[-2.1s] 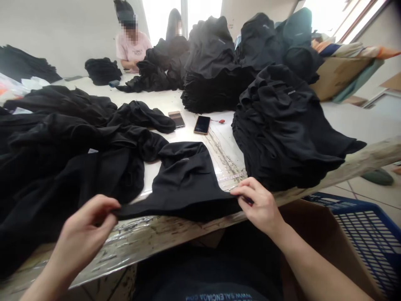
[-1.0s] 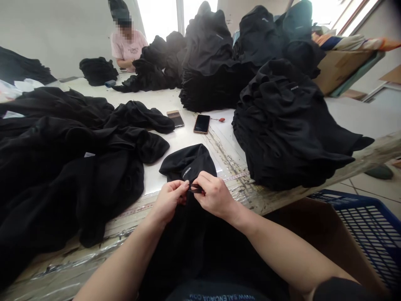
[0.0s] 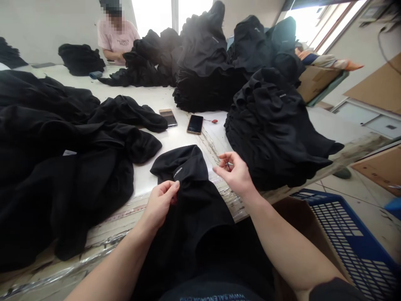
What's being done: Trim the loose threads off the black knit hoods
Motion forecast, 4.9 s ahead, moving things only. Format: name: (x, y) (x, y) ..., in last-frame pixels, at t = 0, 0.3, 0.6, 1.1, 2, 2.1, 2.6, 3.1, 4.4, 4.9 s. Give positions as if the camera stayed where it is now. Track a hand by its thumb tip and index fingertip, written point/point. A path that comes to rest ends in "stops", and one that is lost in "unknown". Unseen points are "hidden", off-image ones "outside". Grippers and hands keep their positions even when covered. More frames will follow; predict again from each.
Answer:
black knit hood with white logo: (187, 205) (190, 205) (192, 209) (191, 206) (190, 211) (190, 212) (189, 213) (191, 210) hidden (168, 200)
small thread snips: (228, 165) (216, 176) (215, 183) (212, 180) (224, 163) (205, 173) (197, 179) (233, 159) hidden (251, 121)
left hand: (181, 181)/(178, 194) (184, 184)/(182, 171) (194, 180)/(197, 184) (193, 180)/(195, 184) (192, 181)/(189, 186) (192, 180)/(190, 185) (192, 181)/(188, 187) (183, 175)/(185, 176) unknown
right hand: (212, 169)/(217, 160) (205, 184)/(204, 178) (208, 188)/(205, 179) (204, 187)/(202, 179) (206, 164)/(208, 168) (203, 180)/(201, 174) (200, 177)/(197, 179) (221, 158)/(223, 155) unknown

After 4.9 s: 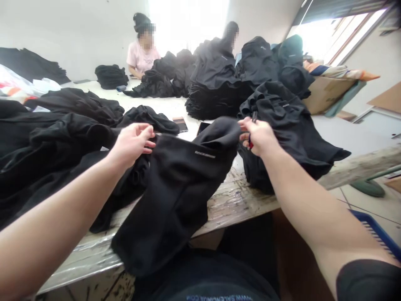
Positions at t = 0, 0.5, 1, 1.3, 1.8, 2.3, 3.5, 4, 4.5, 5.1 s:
black knit hood with white logo: (179, 191) (183, 189) (188, 193) (195, 194) (190, 196) (191, 193) (192, 188) (195, 185) (198, 187) (199, 187)
small thread snips: (253, 127) (212, 211) (241, 178) (247, 174) (236, 199) (240, 184) (183, 224) (210, 200) (204, 220) (201, 218)
left hand: (153, 130)/(152, 130) (133, 228)/(144, 219) (136, 200)/(136, 197) (146, 192)/(147, 191) (144, 210)/(144, 202) (144, 200)/(145, 205) (167, 208)/(167, 202) (186, 206)/(185, 200) (196, 215)/(194, 210) (195, 215)/(193, 211)
right hand: (244, 117)/(239, 128) (212, 216)/(204, 207) (229, 185)/(229, 181) (234, 178)/(233, 179) (235, 199)/(222, 191) (230, 190)/(228, 190) (182, 221)/(176, 224) (205, 206)/(202, 193) (200, 223)/(198, 217) (199, 220)/(196, 217)

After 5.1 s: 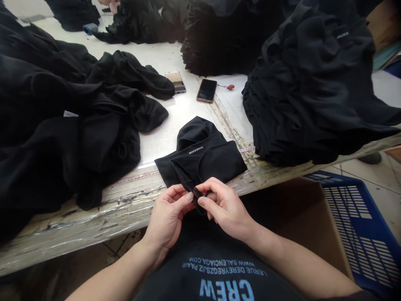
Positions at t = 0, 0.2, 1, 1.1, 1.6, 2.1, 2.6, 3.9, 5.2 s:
black knit hood with white logo: (199, 161) (199, 161) (197, 161) (197, 160) (193, 163) (186, 167) (188, 163) (186, 170) (193, 171)
small thread snips: (202, 196) (201, 196) (204, 183) (209, 183) (216, 169) (234, 162) (222, 174) (206, 197) (250, 176)
left hand: (195, 193)/(192, 189) (194, 193)/(192, 189) (188, 193)/(188, 187) (186, 194)/(187, 186) (177, 197)/(178, 189) (137, 191)/(134, 181) (145, 192)/(151, 186) (117, 212)/(120, 219) (185, 208)/(197, 209)
right hand: (199, 198)/(196, 194) (199, 198)/(196, 195) (205, 188)/(201, 182) (197, 188)/(199, 173) (192, 177)/(197, 192) (220, 164)/(218, 160) (214, 173)/(210, 170) (212, 190)/(199, 191) (245, 173)/(242, 174)

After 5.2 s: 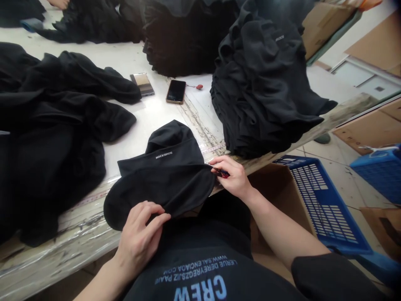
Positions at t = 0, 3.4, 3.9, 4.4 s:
black knit hood with white logo: (163, 177) hidden (141, 145) (286, 53)
small thread snips: (220, 173) hidden (261, 25) outside

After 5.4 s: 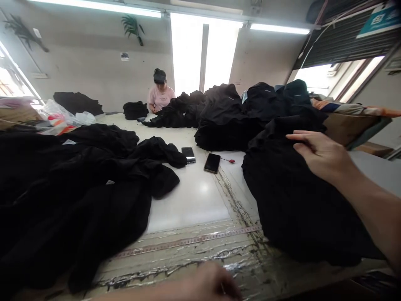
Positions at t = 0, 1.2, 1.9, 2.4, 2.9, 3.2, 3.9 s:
black knit hood with white logo: (304, 184) (303, 176) stops
black knit hood with white tag: hidden (172, 166) (199, 201) (196, 203) (204, 234) (198, 208) (205, 188)
crumpled black knit hood: hidden hidden (141, 185) (150, 174) (173, 175) (139, 142) (133, 164)
right hand: (294, 145)/(284, 138) (213, 209)/(205, 206) (220, 201)/(216, 200) (200, 208)/(201, 192) (227, 200)/(219, 192) (218, 221)/(205, 216) (204, 197)/(199, 190)

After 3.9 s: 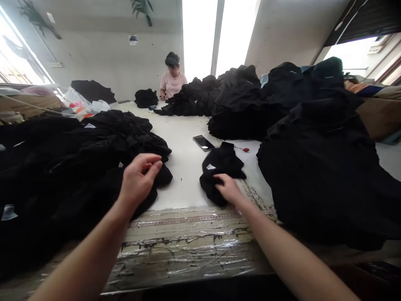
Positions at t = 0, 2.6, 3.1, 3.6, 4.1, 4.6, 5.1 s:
small thread snips: hidden hidden (220, 170) (223, 177) (257, 171) (229, 190) (243, 199)
black knit hood with white tag: (221, 171) hidden (197, 204) (196, 203) (194, 206) (186, 219) (199, 199)
left hand: (161, 163)/(161, 159) (218, 166)/(217, 179) (198, 177)/(190, 191) (185, 198)/(185, 199) (156, 200)/(159, 197) (171, 190)/(174, 190) (204, 200)/(204, 194)

